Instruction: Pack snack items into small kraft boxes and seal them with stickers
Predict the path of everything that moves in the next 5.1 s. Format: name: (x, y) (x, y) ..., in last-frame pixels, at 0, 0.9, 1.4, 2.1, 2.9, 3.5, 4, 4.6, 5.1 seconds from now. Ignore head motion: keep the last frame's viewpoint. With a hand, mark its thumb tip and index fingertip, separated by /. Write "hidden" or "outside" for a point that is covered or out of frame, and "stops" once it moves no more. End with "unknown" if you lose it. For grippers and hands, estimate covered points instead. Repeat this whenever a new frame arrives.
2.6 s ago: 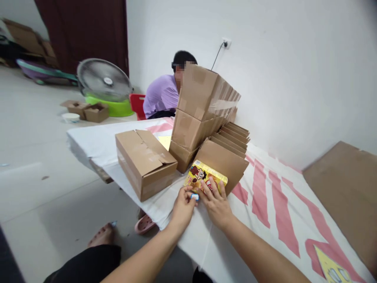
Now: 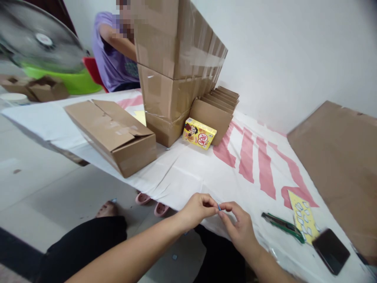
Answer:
small blue-edged white sticker: hidden hidden hidden (250, 207) (319, 228) hidden hidden hidden hidden
left hand: (220, 211)/(218, 212) (217, 210)/(217, 210) (214, 211)/(215, 210) (212, 212)/(211, 210) (215, 209)/(211, 209) (217, 206)/(214, 207) (221, 209)/(217, 206) (220, 202)/(217, 202) (219, 202)/(217, 202)
right hand: (222, 212)/(219, 210) (222, 210)/(218, 210) (220, 210)/(217, 210) (254, 207)/(252, 207) (323, 229)/(314, 225) (225, 206)/(222, 195) (223, 205)/(224, 206) (291, 191)/(294, 196) (288, 193)/(289, 194)

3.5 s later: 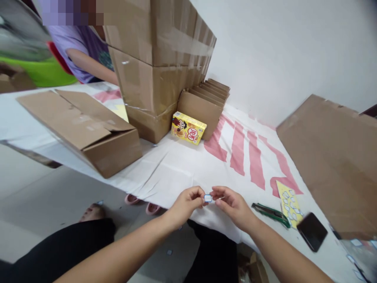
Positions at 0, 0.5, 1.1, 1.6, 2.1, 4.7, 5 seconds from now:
yellow sticker sheet: (289, 204) (289, 204) (288, 203) (287, 205) (287, 204) (276, 189) (276, 191)
right hand: (215, 201)/(212, 190) (213, 200)/(215, 200) (279, 181)/(282, 186) (277, 184)/(278, 184) (286, 197)/(283, 193) (280, 179)/(281, 177) (278, 186)/(277, 185)

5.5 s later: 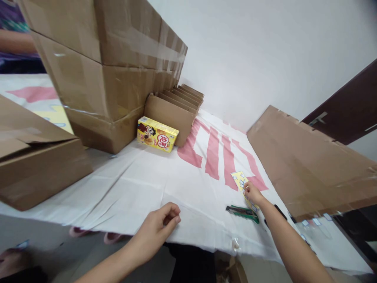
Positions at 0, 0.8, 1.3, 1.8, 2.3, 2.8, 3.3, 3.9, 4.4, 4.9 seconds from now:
right hand: (245, 193)/(242, 187) (247, 191)/(240, 187) (245, 191)/(234, 179) (244, 192)/(239, 171) (248, 187)/(244, 178) (251, 186)/(248, 182) unknown

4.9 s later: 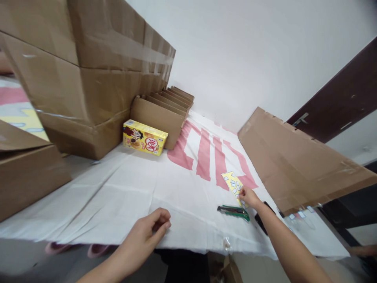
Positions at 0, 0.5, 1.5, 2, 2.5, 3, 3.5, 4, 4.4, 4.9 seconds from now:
yellow sticker sheet: (237, 189) (238, 189) (210, 168) (206, 177) (155, 200) (149, 203) (152, 203) stops
small clump of blue-edged stickers: hidden hidden (209, 186) (203, 186) (196, 185) (196, 185) (199, 181) (142, 211) (142, 205) (141, 214)
left hand: (171, 222)/(169, 226) (170, 222)/(169, 225) (170, 229)/(171, 228) (173, 225)/(174, 226) (153, 200)/(148, 189) (136, 204)/(133, 181) (138, 205)/(141, 186) (138, 208)/(142, 186) (139, 208)/(142, 187) (140, 208)/(145, 187)
right hand: (240, 197)/(241, 195) (244, 200)/(247, 194) (207, 181)/(211, 175) (204, 190)/(204, 184) (161, 210)/(169, 197) (195, 190)/(192, 182) (203, 185)/(199, 179) (160, 206)/(157, 202) (167, 206)/(157, 195) (165, 204)/(161, 200)

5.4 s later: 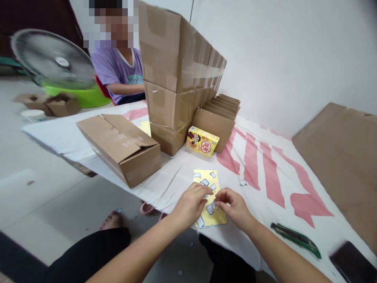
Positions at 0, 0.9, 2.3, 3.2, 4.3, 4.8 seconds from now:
left hand: (203, 200)/(214, 196) (198, 199)/(202, 198) (209, 203)/(211, 203) (212, 209)/(210, 206) (205, 203)/(206, 203) (208, 203)/(206, 201)

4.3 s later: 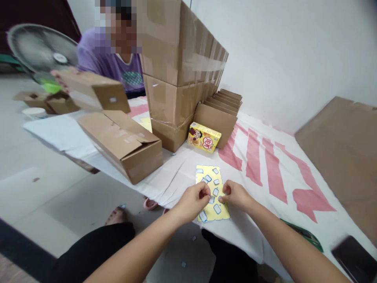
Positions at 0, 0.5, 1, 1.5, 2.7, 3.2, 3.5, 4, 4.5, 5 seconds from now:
left hand: (208, 198)/(209, 198) (211, 199)/(208, 197) (200, 200)/(201, 198) (200, 192)/(203, 184) (203, 208)/(204, 207) (207, 206)/(206, 212) (207, 206)/(206, 211) (206, 208)/(214, 201) (205, 208)/(213, 203) (199, 191)/(194, 185)
right hand: (221, 201)/(224, 193) (218, 195)/(219, 192) (216, 202)/(215, 198) (223, 194)/(223, 192) (214, 197)/(210, 200) (228, 183)/(223, 180) (227, 185)/(226, 184) (224, 193)/(218, 194) (225, 201)/(215, 198) (228, 185)/(228, 183)

